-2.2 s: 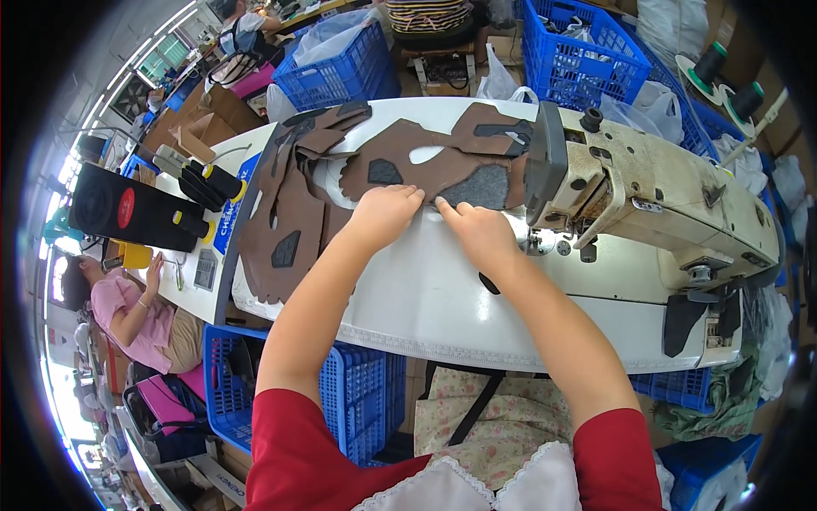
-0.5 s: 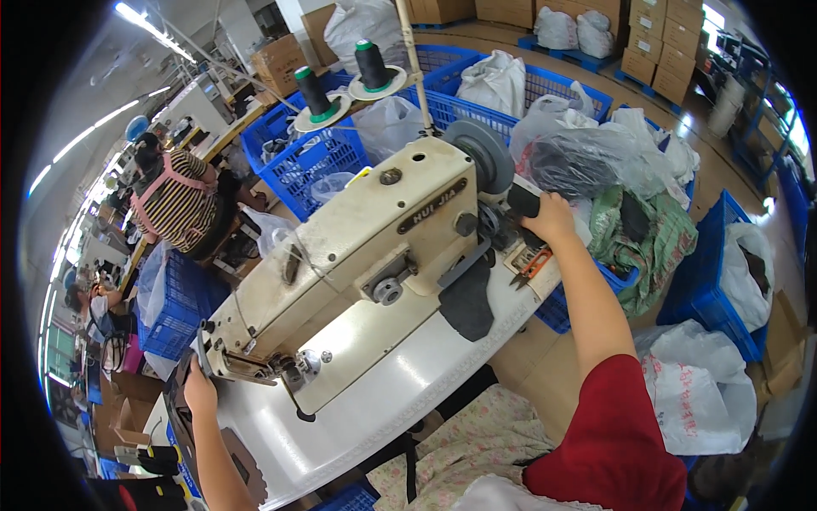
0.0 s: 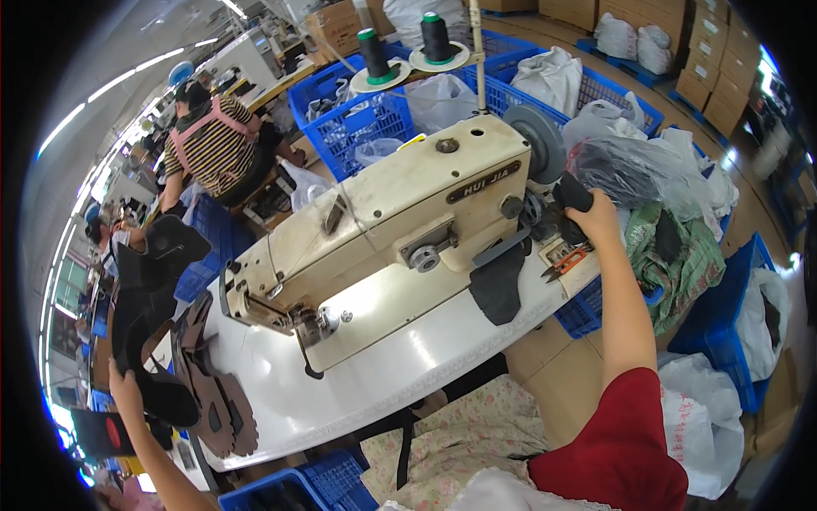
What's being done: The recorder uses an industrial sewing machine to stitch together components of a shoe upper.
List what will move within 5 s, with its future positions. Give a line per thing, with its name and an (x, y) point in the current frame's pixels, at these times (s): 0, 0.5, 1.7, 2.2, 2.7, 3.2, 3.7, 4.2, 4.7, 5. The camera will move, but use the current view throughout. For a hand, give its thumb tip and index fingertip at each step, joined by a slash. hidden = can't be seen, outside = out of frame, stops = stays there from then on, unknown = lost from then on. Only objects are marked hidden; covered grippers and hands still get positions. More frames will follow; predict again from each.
brown shoe upper with black patches: (147, 319) (154, 416) (284, 414) (287, 409) (278, 397) (350, 408) (414, 402) (412, 408) (411, 412) (397, 408)
black fabric patch: (574, 195) (574, 191) (576, 192) (587, 187) (454, 449) (442, 424) (518, 353) (360, 358) (352, 350) (356, 340)
left hand: (126, 372)/(115, 354) (142, 475)/(124, 456) (338, 478)/(307, 442) (341, 469)/(312, 435) (333, 417)/(301, 389) (323, 402)/(306, 384) (338, 376)/(318, 354) (348, 355)/(336, 337) (346, 362)/(332, 340) (345, 352)/(332, 330)
right hand: (566, 210)/(588, 193) (567, 208)/(588, 188) (572, 206)/(593, 190) (584, 199)/(595, 194) (472, 444)/(461, 436) (457, 421)/(457, 410) (525, 354)/(529, 347) (362, 354)/(374, 343) (368, 367)/(358, 341) (371, 359)/(361, 331)

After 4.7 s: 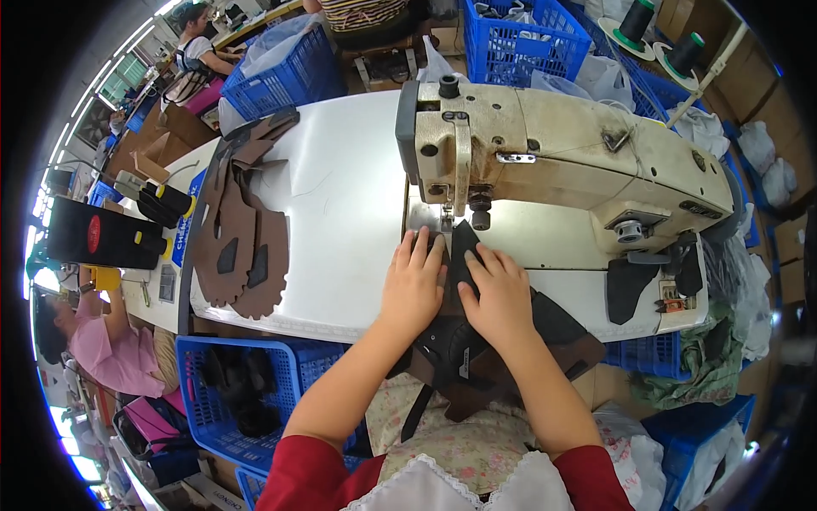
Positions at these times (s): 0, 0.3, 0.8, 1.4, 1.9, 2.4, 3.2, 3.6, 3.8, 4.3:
brown shoe upper with black patches: (483, 358) (470, 346) (467, 345) (460, 336) (454, 332) stops
black fabric patch: (466, 262) (475, 253) (470, 250) (467, 247) (466, 244) (465, 243) (465, 245) (458, 247) (460, 245) (466, 242)
left hand: (440, 267)/(439, 236) (446, 257)/(446, 226) (448, 259)/(445, 226) (442, 250)/(435, 231) (443, 240)/(432, 227) (441, 241)/(434, 222) stops
right hand: (465, 287)/(471, 254) (471, 281)/(480, 246) (470, 285)/(475, 247) (463, 279)/(469, 243) (461, 269)/(469, 235) (460, 271)/(467, 238) (460, 272)/(466, 237) (455, 272)/(462, 238) (455, 271)/(463, 238) (459, 273)/(461, 245)

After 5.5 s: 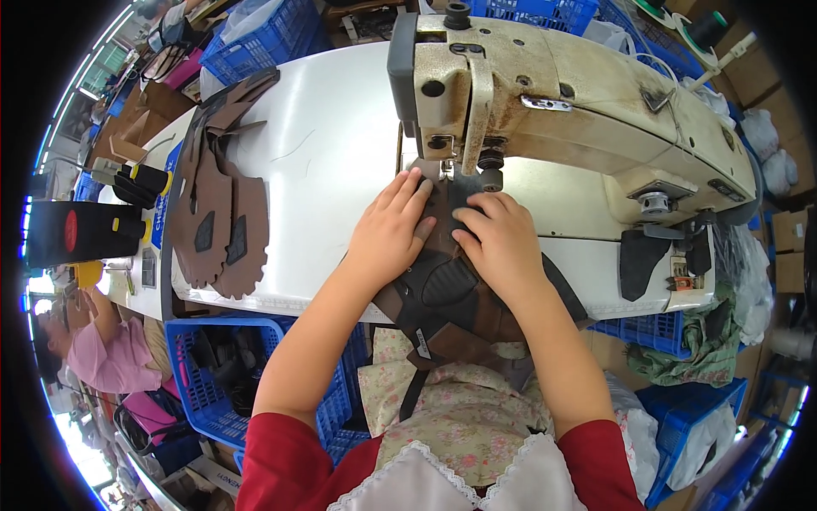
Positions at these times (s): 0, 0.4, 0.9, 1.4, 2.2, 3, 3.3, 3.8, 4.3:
brown shoe upper with black patches: (453, 300) (454, 299) (452, 292) (462, 292) (464, 288) (462, 260) (462, 255) stops
black fabric patch: (468, 198) (472, 205) (470, 202) (472, 197) (475, 193) (472, 181) stops
right hand: (459, 237)/(460, 211) (460, 261)/(460, 236) (461, 258)/(458, 227) (465, 244)/(467, 214) (469, 235)/(469, 207) (469, 206)/(465, 179) (471, 202)/(470, 178) (468, 207)/(467, 192) (470, 207)/(467, 188)

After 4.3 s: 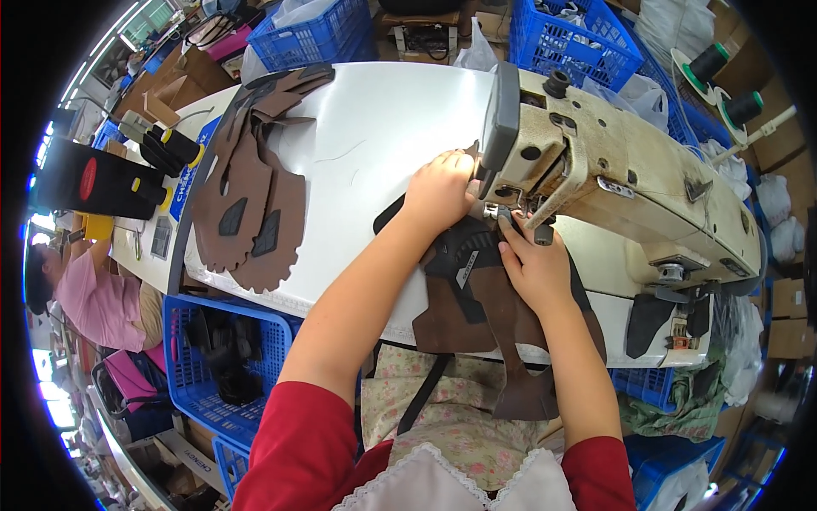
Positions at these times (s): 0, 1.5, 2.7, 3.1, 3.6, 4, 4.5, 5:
brown shoe upper with black patches: (488, 284) (485, 281) (392, 249) (399, 242) (397, 243) (402, 250) (404, 255) (406, 259)
black fabric patch: (511, 220) (512, 220) (526, 225) (527, 224) (520, 224) (498, 228) stops
left hand: (468, 187)/(462, 174) (451, 195)/(437, 195) (465, 289)/(471, 234) (458, 280)/(479, 256) (453, 288)/(476, 273) (470, 293)/(487, 272) (478, 295)/(494, 273) (483, 293)/(496, 272)

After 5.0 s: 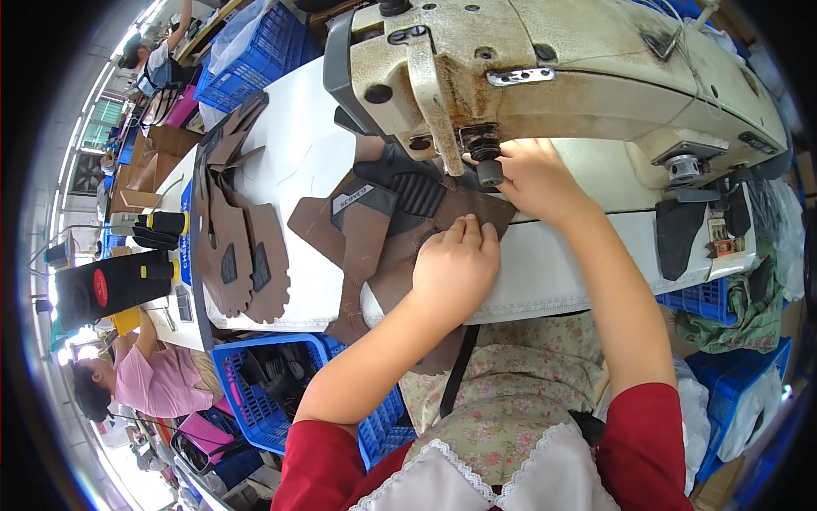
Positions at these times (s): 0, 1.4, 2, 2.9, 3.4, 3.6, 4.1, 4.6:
brown shoe upper with black patches: (386, 245) (390, 233) (389, 223) (381, 224) (360, 219) (339, 184) (340, 180) (334, 192)
black fabric patch: (475, 180) (482, 175) (484, 170) (482, 165) (484, 166) (489, 173) (487, 183) (503, 171)
left hand: (478, 253)/(484, 226) (487, 243)/(488, 219) (480, 237)/(483, 213) (484, 239)/(487, 209) (379, 304)/(393, 263) (318, 254)/(336, 225) (415, 231)/(434, 186) (421, 224)/(437, 186)
right hand: (491, 180)/(483, 166) (499, 173)/(503, 171) (495, 164)/(501, 165) (488, 155)/(503, 159) (491, 167)/(500, 165) (478, 189)/(498, 172) (492, 213)/(486, 174) (498, 212)/(473, 195)

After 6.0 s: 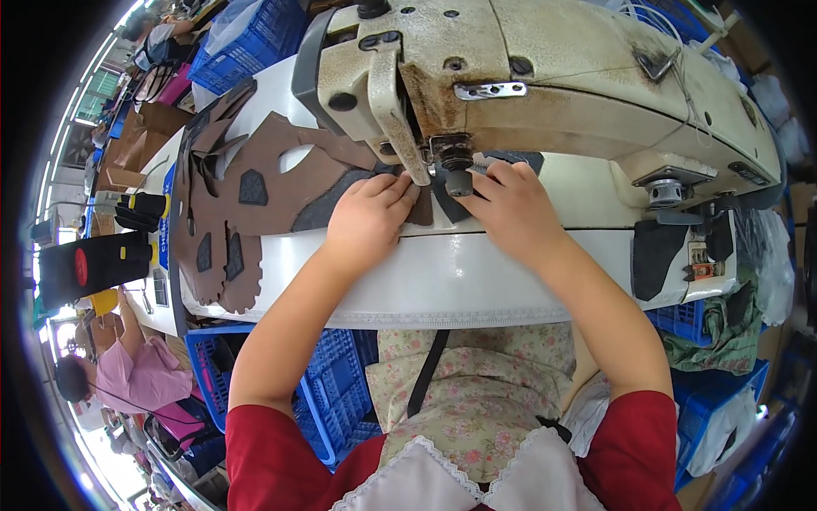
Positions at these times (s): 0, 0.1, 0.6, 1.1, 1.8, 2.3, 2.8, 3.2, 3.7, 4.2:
brown shoe upper with black patches: (319, 176) (316, 177) (317, 175) (316, 166) (315, 153) (310, 148) (313, 144) (311, 143) (313, 141) (313, 136)
black fabric patch: (475, 185) (474, 183) (480, 179) (479, 172) (485, 172) (483, 170) (483, 163) (481, 162) (485, 162) (492, 158)
left hand: (389, 218)/(414, 188) (389, 217)/(413, 189) (395, 216)/(415, 186) (384, 206)/(406, 187) (385, 192)/(407, 178) (386, 181)/(406, 169) (388, 187)/(407, 175) (390, 187)/(411, 171) (392, 186)/(409, 171) (391, 180)/(406, 171)
right hand: (482, 208)/(456, 190) (481, 208)/(456, 189) (483, 210)/(461, 187) (483, 204)/(464, 181) (489, 218)/(474, 200) (484, 215)/(462, 199) (477, 207)/(466, 194) (473, 208)/(464, 193) (470, 207)/(467, 197) (464, 197)/(464, 190)

